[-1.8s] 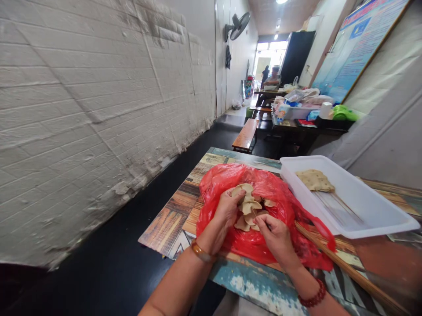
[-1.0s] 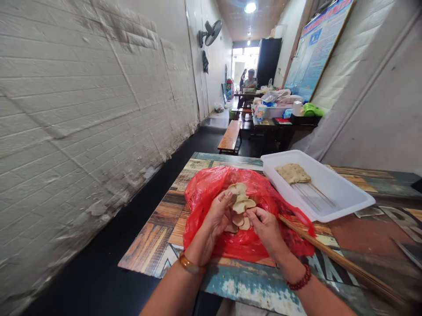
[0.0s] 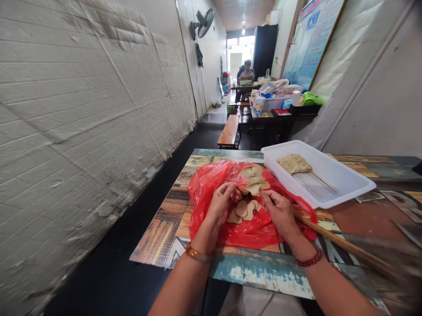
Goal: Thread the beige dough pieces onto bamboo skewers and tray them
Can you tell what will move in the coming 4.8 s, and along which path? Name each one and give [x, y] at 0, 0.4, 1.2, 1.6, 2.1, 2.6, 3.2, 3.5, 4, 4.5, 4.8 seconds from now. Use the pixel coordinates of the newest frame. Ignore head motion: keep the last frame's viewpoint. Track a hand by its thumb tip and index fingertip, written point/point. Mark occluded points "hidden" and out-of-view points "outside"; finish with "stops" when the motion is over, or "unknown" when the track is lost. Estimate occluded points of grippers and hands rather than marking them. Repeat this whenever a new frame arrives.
bamboo skewer loaded with dough pieces: [256, 194] [267, 198] [283, 209] [273, 208] [264, 190] [257, 204] stops
oval beige dough piece: hidden hidden hidden [237, 206] [248, 186] [234, 179] stops
left hand: [237, 186]/[239, 188] [245, 199]/[243, 203] [252, 206]/[246, 214] [243, 211]/[237, 206] [251, 191]/[248, 190] [236, 180]/[234, 180] [235, 182]/[232, 182] [236, 182]/[233, 182] [236, 181]/[233, 183] stops

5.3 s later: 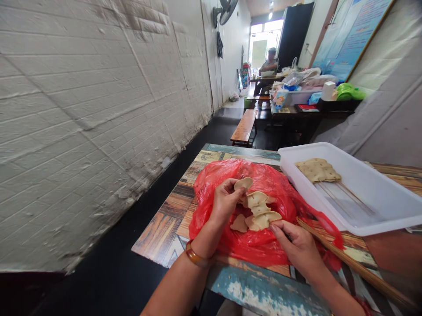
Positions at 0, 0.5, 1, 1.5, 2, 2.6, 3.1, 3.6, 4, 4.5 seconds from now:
bamboo skewer loaded with dough pieces: [261, 212] [261, 213] [259, 214] [259, 213] [259, 213] [258, 212] [258, 210] [253, 209] [253, 210] [255, 207]
left hand: [247, 188]/[243, 187] [245, 187]/[245, 190] [243, 187]/[243, 194] [244, 188]/[241, 195] [245, 190]/[242, 196] [246, 189]/[245, 197] [245, 187]/[245, 195] [243, 187]/[245, 190] [246, 189]/[245, 191] [241, 183]/[247, 186]
right hand: [273, 227]/[272, 236] [273, 228]/[271, 235] [273, 229]/[270, 237] [272, 229]/[272, 237] [271, 228]/[271, 238] [270, 228]/[272, 241] [270, 225]/[270, 237] [267, 227]/[264, 232] stops

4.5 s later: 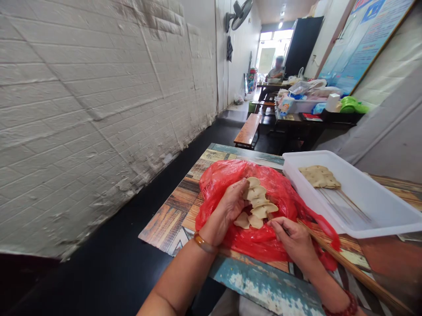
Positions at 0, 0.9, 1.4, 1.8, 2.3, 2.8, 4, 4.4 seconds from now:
bamboo skewer loaded with dough pieces: [260, 204] [256, 204] [257, 205] [263, 195] [256, 192] [256, 193] [262, 187] [326, 171]
oval beige dough piece: [253, 183] [249, 184] [251, 185] [256, 178] [249, 176] [250, 176] [254, 169] hidden
left hand: [249, 180]/[254, 184] [251, 184]/[252, 186] [254, 185]/[255, 187] [263, 194]/[264, 188] [258, 190]/[258, 189] [262, 193]/[261, 193] [253, 180]/[251, 177] [253, 182]/[255, 180]
right hand: [273, 223]/[270, 230] [270, 225]/[267, 231] [270, 223]/[267, 230] [276, 217]/[270, 222] [264, 213]/[261, 219] [265, 213]/[262, 220] [275, 209]/[268, 212] [342, 180]/[337, 187]

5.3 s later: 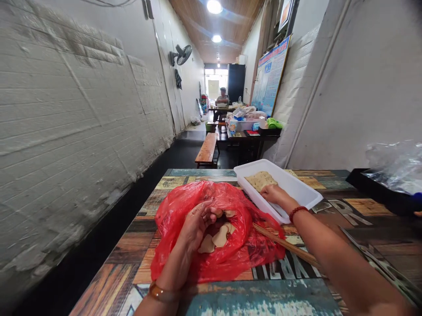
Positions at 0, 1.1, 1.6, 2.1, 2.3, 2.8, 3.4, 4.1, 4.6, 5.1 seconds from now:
bundle of bamboo skewers: [290, 247] [290, 247] [290, 247] [307, 254] [294, 245] [330, 236] [297, 266] [325, 247] [322, 271] [322, 268]
single bamboo skewer: hidden hidden hidden hidden hidden hidden hidden [253, 262] [264, 253] [256, 314]
lobed beige dough piece: hidden hidden [222, 241] [211, 246] [216, 274] [229, 289] [255, 293] [208, 278] [222, 283] [222, 289]
left hand: [208, 205]/[211, 204] [226, 232]/[223, 234] [225, 246]/[222, 243] [213, 249]/[211, 242] [216, 275]/[212, 270] [231, 290]/[224, 258] [269, 315]/outside [215, 299]/[214, 313] [226, 298]/[224, 309] [227, 311]/outside

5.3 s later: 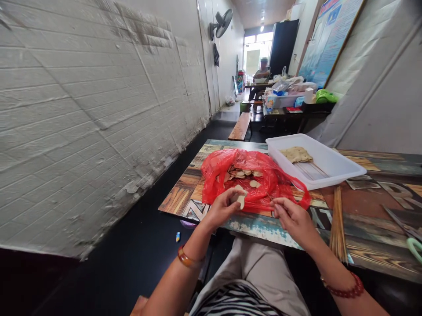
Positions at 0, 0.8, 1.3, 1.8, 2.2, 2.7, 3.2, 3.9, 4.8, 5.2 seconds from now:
single bamboo skewer: [277, 212] [269, 203] [269, 197] [265, 201] [266, 203] [264, 200] [265, 200] [265, 200] [259, 197] [259, 195]
lobed beige dough piece: [241, 201] [252, 180] [250, 171] [244, 170] stops
left hand: [244, 204]/[245, 195] [246, 178]/[247, 175] [251, 172]/[250, 173] [244, 170]/[245, 171] [245, 171]/[244, 170] [245, 173]/[245, 171] [245, 175]/[245, 173] [247, 174]/[245, 172] stops
right hand: [273, 207]/[269, 206] [260, 178]/[260, 182] [267, 173]/[261, 171] [253, 189]/[247, 183] stops

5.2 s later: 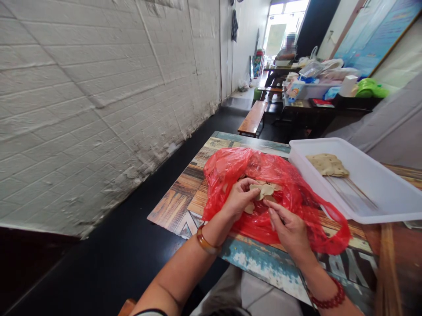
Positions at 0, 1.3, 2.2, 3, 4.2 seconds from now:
single bamboo skewer: [278, 224] [278, 220] [271, 217] [289, 212] [285, 210]
lobed beige dough piece: [263, 190] [268, 193] [263, 189] [283, 189] [279, 191]
left hand: [264, 190]/[261, 187] [264, 186]/[267, 186] [264, 187]/[266, 195] [250, 196]/[249, 197] [255, 185]/[253, 181]
right hand: [271, 209]/[264, 202] [272, 205]/[267, 210] [266, 209]/[262, 211] [290, 205]/[283, 204] [285, 206]/[280, 206]

